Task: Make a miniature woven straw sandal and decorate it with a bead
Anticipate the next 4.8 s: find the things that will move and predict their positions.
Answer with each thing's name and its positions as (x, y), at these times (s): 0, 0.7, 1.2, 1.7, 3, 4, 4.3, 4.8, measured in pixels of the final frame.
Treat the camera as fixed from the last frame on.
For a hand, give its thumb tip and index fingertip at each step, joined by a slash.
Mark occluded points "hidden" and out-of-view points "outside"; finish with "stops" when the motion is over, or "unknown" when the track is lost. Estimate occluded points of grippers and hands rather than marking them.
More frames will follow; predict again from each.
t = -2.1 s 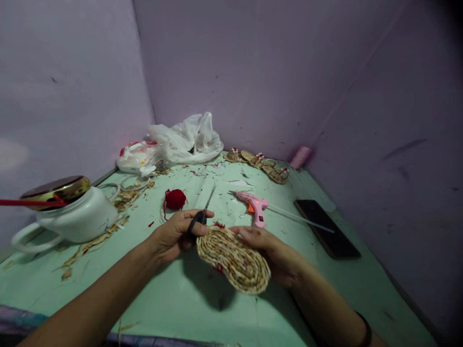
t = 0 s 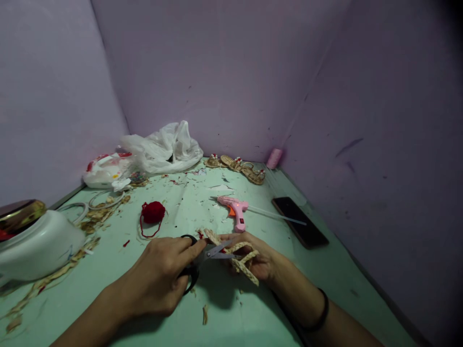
miniature woven straw sandal: (234, 257) (241, 252) (243, 245) (243, 249) (236, 251) (218, 239) (210, 229) (210, 239)
black-handled scissors: (203, 256) (196, 250) (197, 251) hidden (202, 257) (185, 221) (183, 226) (189, 233)
left hand: (179, 273)/(208, 246) (171, 263)/(202, 236) (173, 266)/(205, 241) unknown
right hand: (222, 245)/(217, 243) (228, 239)/(222, 238) (230, 230)/(228, 230) (232, 234)/(224, 231) (228, 241)/(221, 236) (229, 223)/(215, 230) (239, 215)/(236, 218) (234, 225)/(230, 208)

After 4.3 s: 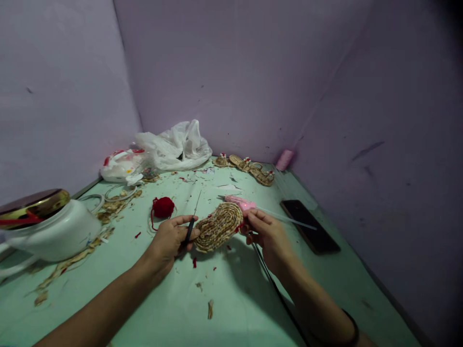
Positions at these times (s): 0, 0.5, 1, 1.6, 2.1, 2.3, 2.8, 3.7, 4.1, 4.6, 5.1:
miniature woven straw sandal: (218, 227) (218, 236) (223, 257) (232, 220) (225, 223) (225, 224) (226, 223) (234, 230) (238, 225) (237, 221) (236, 225)
black-handled scissors: (192, 222) (197, 229) (203, 235) (209, 241) (212, 246) (212, 246) (199, 233) (200, 231) (203, 239) stops
left hand: (203, 229)/(198, 219) (200, 240)/(203, 235) (203, 243)/(206, 240) (196, 261)/(213, 231) (197, 265)/(218, 241) (200, 267)/(217, 259) (198, 250)/(208, 239) (189, 250)/(206, 229) stops
right hand: (248, 214)/(245, 217) (243, 224)/(239, 207) (240, 247)/(236, 243) (247, 224)/(235, 218) (241, 229)/(229, 229) (241, 230)/(229, 229) (243, 229)/(230, 227) (241, 229)/(234, 223) (248, 227)/(238, 220) (250, 227)/(237, 219) (246, 230)/(235, 221)

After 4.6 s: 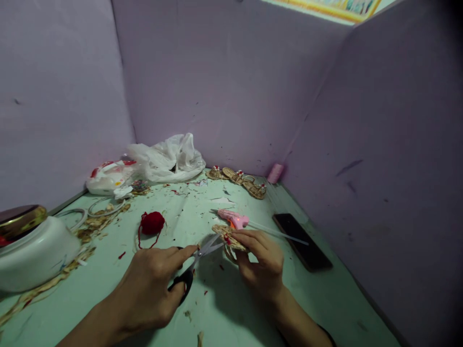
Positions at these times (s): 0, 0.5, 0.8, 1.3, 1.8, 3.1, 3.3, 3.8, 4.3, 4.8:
miniature woven straw sandal: (230, 239) (229, 243) (227, 245) (226, 246) (221, 252) (215, 257) (218, 255) (217, 255) (203, 276) (203, 278)
black-handled scissors: (197, 256) (195, 256) (195, 258) (195, 260) (198, 264) (191, 242) (176, 230) (171, 224) (179, 254) (179, 247)
left hand: (177, 277)/(198, 249) (178, 274)/(197, 247) (176, 274)/(197, 247) (177, 278)/(199, 247) (182, 283)/(203, 249) (196, 259)/(196, 239) (186, 251)/(183, 231) (177, 242)/(176, 223) (182, 261)/(180, 272) (188, 263)/(186, 273)
right hand: (242, 246)/(230, 238) (239, 249)/(227, 240) (237, 251)/(225, 242) (234, 253)/(223, 246) (226, 258)/(219, 258) (219, 265)/(206, 263) (222, 267)/(210, 262) (226, 253)/(223, 245) (225, 241)/(221, 237) (218, 266)/(215, 261)

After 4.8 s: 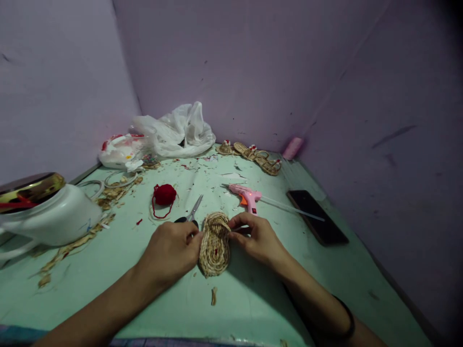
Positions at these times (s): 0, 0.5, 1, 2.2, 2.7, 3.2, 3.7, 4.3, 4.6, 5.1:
miniature woven straw sandal: (215, 244) (215, 247) (215, 248) (215, 243) (226, 234) (236, 227) (223, 251) (217, 255) (218, 256) (218, 260)
black-handled scissors: (190, 218) (190, 218) (190, 218) (192, 217) (194, 213) (197, 208) stops
left hand: (200, 231)/(198, 240) (201, 229)/(203, 231) (211, 230)/(214, 229) (188, 229)/(188, 223) unknown
right hand: (230, 234)/(227, 230) (227, 238)/(228, 231) (226, 230)/(223, 226) (228, 227)/(219, 218) unknown

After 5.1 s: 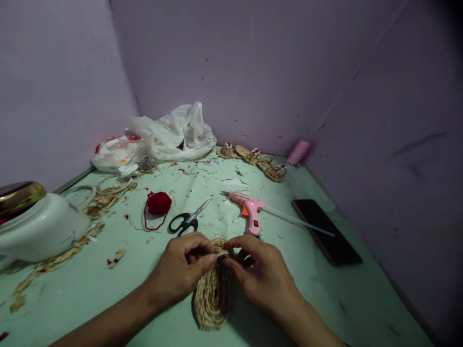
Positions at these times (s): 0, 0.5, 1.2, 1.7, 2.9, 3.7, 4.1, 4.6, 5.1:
miniature woven straw sandal: (214, 285) (217, 282) (215, 273) stops
pink hot glue gun: (250, 206) (250, 206) (250, 206) (250, 206) (251, 206) (277, 184) (289, 254) (281, 258) (280, 259)
left hand: (213, 256)/(213, 261) (208, 252)/(200, 250) (207, 257)/(205, 242) (211, 250)/(212, 260) (221, 248)/(219, 248) (217, 245)/(216, 249) (214, 244)/(216, 247) stops
right hand: (229, 261)/(223, 252) (258, 270)/(243, 270) (232, 260)/(230, 251) (229, 249)/(223, 242) (250, 215)/(261, 233) (276, 215)/(278, 210) (290, 281)/(278, 280) (282, 286)/(273, 269) (281, 287)/(272, 270)

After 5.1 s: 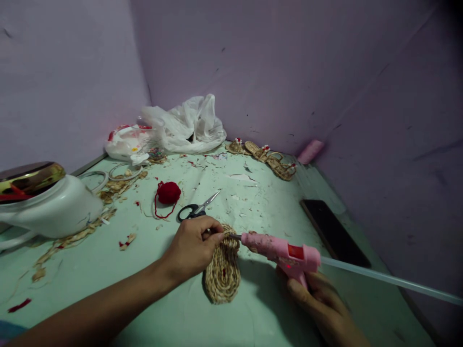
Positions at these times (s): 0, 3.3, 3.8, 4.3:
miniature woven straw sandal: (221, 265) (218, 256) stops
pink hot glue gun: (287, 254) hidden hidden (330, 224)

